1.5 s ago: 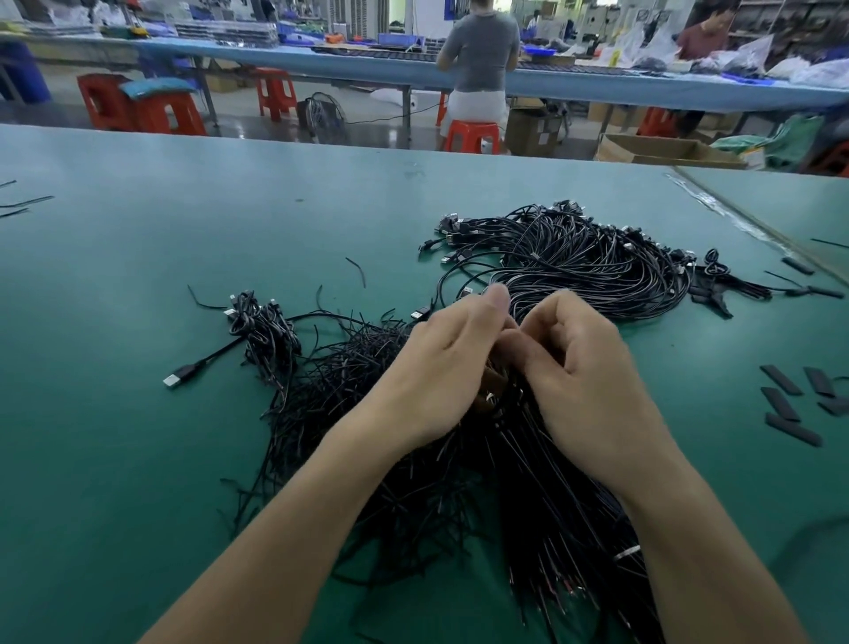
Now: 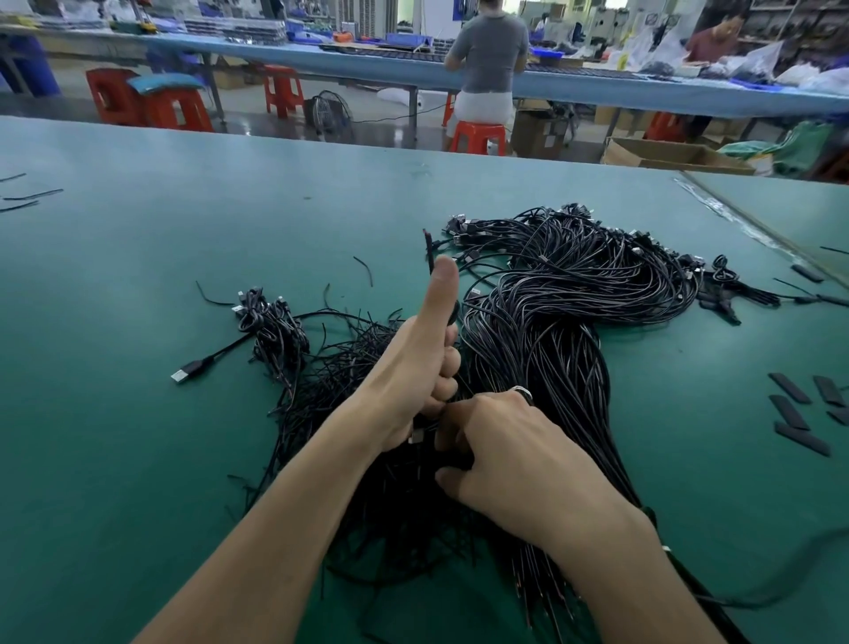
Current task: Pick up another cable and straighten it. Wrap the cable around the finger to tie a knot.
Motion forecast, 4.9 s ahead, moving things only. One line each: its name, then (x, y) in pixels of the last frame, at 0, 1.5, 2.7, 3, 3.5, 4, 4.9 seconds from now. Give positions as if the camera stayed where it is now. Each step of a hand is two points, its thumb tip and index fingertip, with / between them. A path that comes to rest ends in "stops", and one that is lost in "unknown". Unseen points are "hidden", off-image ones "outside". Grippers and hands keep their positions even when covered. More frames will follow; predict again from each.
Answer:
black USB cable: (448, 316) (481, 311) (507, 375) (504, 363) (501, 383) (497, 331) (553, 338)
black twist tie: hidden (423, 287) hidden hidden hidden (499, 323) hidden
left hand: (460, 259)/(446, 335) (463, 254)/(526, 296) (537, 409)/(503, 406) (495, 380)/(490, 394) (508, 394)/(501, 396) (536, 388)/(532, 336) (514, 317)/(551, 322)
right hand: (436, 462)/(444, 445) (499, 319)/(489, 324) (502, 350)/(490, 349) (495, 374)/(483, 348) (500, 384)/(489, 372) (510, 322)/(509, 294) (535, 326)/(562, 316)

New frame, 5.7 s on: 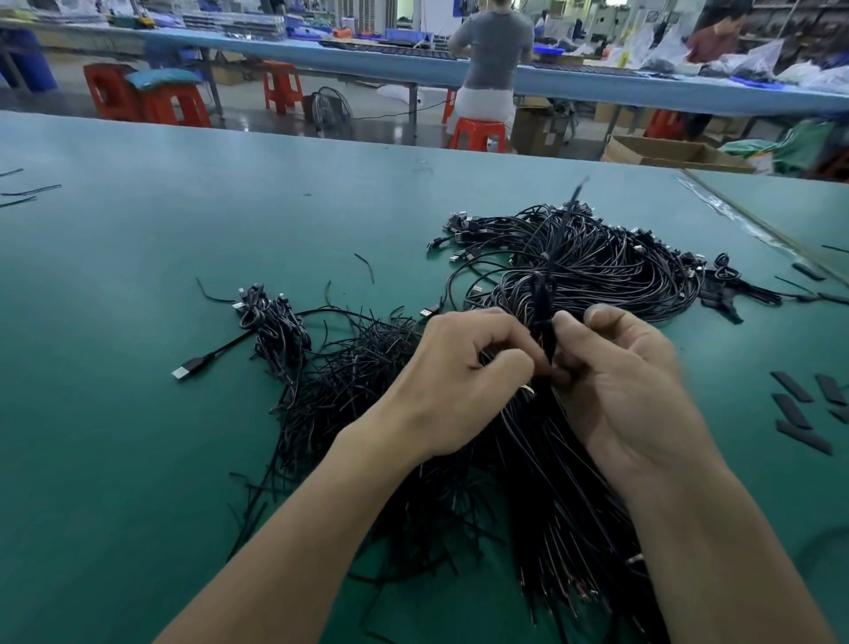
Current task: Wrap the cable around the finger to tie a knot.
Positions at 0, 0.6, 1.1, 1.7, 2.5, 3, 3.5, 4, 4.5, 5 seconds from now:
black USB cable: (541, 319) (517, 320) (504, 314) (524, 334) (257, 276) (297, 300) stops
black USB cable: hidden hidden hidden hidden hidden hidden (517, 402) (539, 454) (525, 404) (531, 398)
black twist tie: hidden (514, 318) (523, 334) (539, 343) hidden hidden hidden hidden hidden hidden
left hand: (532, 359)/(550, 374) (485, 306)/(513, 282) (535, 346)/(509, 251) (527, 351)/(535, 327) (274, 269)/(240, 261) (463, 319)/(469, 311) (510, 378)/(504, 383) (500, 370)/(498, 379) (510, 375)/(505, 380) (520, 380)/(513, 384)
right hand: (551, 312)/(588, 320) (521, 316)/(560, 318) (522, 337)/(557, 338) (529, 358)/(554, 352) (522, 377)/(522, 372) (510, 406)/(531, 403) (510, 404)/(518, 407) (532, 452)/(545, 469) (527, 400)/(529, 399) (533, 390)/(533, 403)

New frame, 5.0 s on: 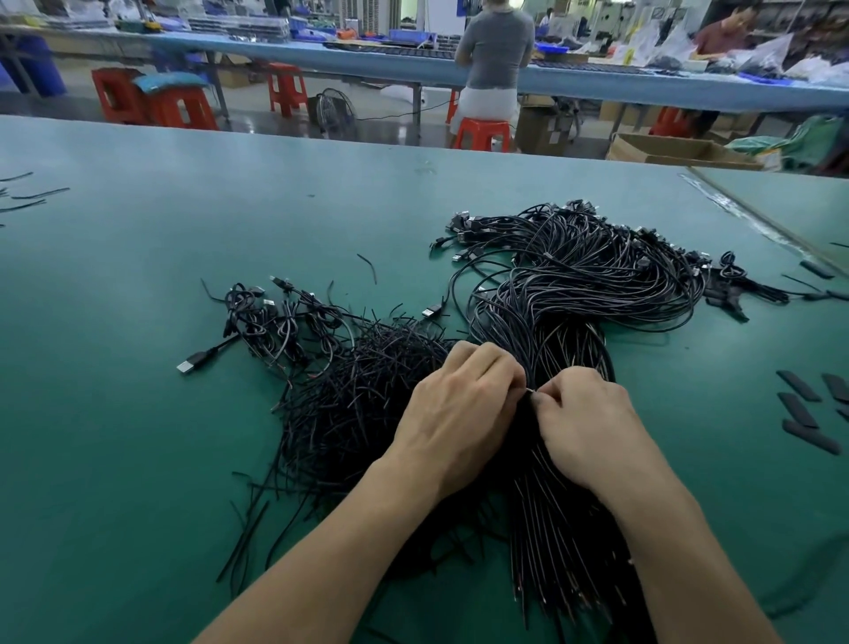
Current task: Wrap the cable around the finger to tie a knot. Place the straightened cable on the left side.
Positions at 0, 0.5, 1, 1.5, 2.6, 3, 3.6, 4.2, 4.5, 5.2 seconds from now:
black USB cable: (533, 397) (542, 435) (515, 401) (584, 468) (519, 485) (505, 405) (516, 453) (506, 448) (542, 481) (518, 420)
left hand: (522, 379)/(514, 383) (501, 364)/(503, 378) (509, 376)/(509, 385) (503, 369)/(505, 383) stops
right hand: (535, 389)/(534, 402) (534, 443)/(551, 465) (509, 396)/(528, 407) (560, 484)/(576, 474) (524, 482)/(527, 499) (497, 400)/(524, 419) (512, 457)/(525, 463) (489, 461)/(517, 469) (546, 486)/(543, 482) (522, 422)/(554, 445)

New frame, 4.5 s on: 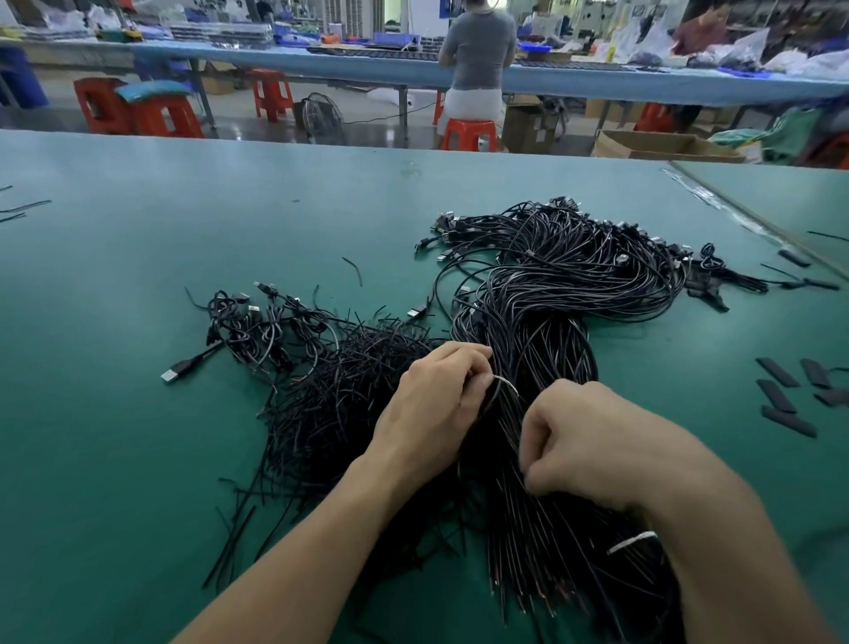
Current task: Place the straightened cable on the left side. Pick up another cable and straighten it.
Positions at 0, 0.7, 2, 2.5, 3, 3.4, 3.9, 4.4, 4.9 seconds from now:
black USB cable: (525, 475) (500, 415) (515, 398) (540, 464) (610, 445) (544, 381) (502, 381) (498, 370) (454, 349)
left hand: (487, 372)/(489, 386) (485, 371)/(488, 386) (488, 366)/(489, 376) (480, 360)/(483, 371) (552, 368)/(535, 346) (492, 332)/(455, 369) (515, 279)/(549, 327) (503, 329)/(528, 360) (480, 280)/(489, 337)
right hand: (529, 480)/(526, 476) (504, 417)/(535, 439) (511, 400)/(521, 422) (547, 480)/(551, 484) (546, 357)/(534, 361) (552, 377)/(545, 404) (515, 335)/(506, 375) (507, 380)/(507, 386) (509, 336)/(507, 357)

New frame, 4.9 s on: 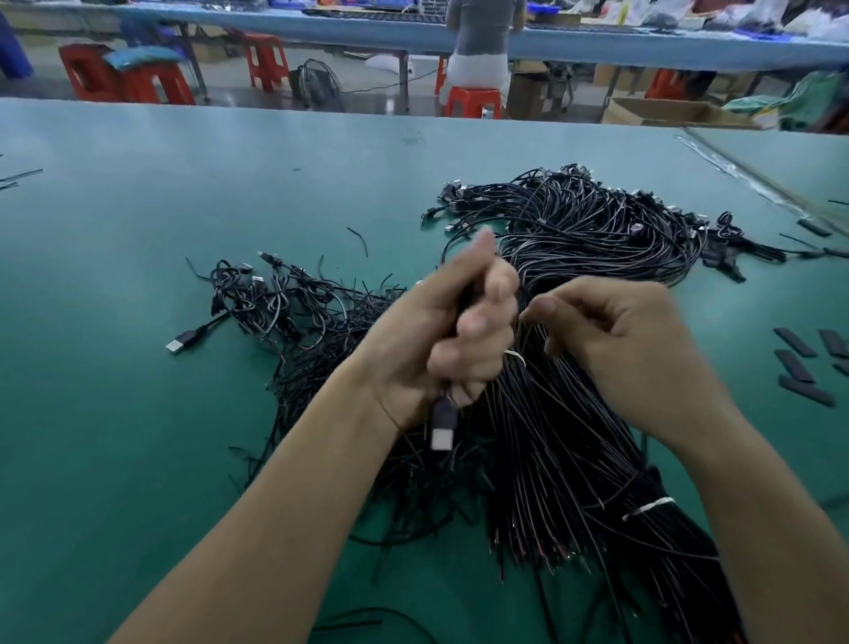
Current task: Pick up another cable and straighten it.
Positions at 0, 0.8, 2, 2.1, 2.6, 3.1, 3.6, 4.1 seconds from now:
black USB cable: (471, 312) (471, 331) (518, 356) (519, 354) (526, 331) (506, 299) (432, 265) (451, 262)
left hand: (499, 238)/(512, 296) (521, 249)/(484, 311) (550, 288)/(534, 365) (546, 282)/(543, 357) (585, 312)/(557, 304) (488, 248)/(489, 337) (412, 217)/(432, 303) (441, 215)/(429, 290)
right hand: (529, 299)/(525, 321) (526, 289)/(524, 311) (536, 313)/(545, 325) (543, 310)/(547, 316) (545, 277)/(551, 284) (521, 296)/(524, 281) (447, 417)/(483, 429) (541, 346)/(541, 364)

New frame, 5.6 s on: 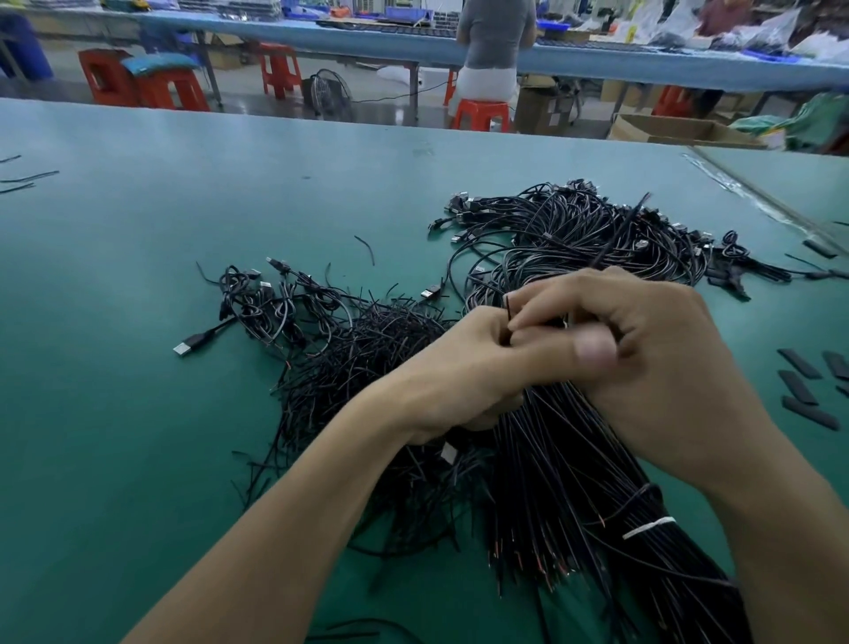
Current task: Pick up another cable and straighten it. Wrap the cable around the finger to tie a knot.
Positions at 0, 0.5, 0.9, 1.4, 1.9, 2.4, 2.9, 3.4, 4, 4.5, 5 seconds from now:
black USB cable: (520, 332) (521, 356) (524, 331) (533, 297) (528, 292) (544, 345) (535, 294) (524, 284) (427, 244) (230, 285) (228, 302)
black twist tie: (507, 305) (514, 340) (527, 312) (550, 304) hidden hidden hidden (536, 307) hidden hidden hidden
left hand: (599, 341)/(523, 381) (542, 410)/(513, 409) (538, 360)/(533, 334) (543, 307)/(552, 282) (550, 298)/(535, 301) (509, 340)/(555, 334) (521, 303)/(550, 331) (535, 317)/(544, 278) (427, 264)/(396, 225) (279, 308)/(285, 284) (478, 331)/(477, 332)
right hand: (522, 345)/(505, 334) (504, 356)/(510, 326) (531, 308)/(540, 292) (544, 306)/(583, 299) (533, 313)/(577, 308) (551, 306)/(601, 307) (546, 294)/(596, 294) (521, 316)/(575, 314) (531, 313)/(521, 303) (498, 393)/(522, 397) (501, 372)/(518, 382)

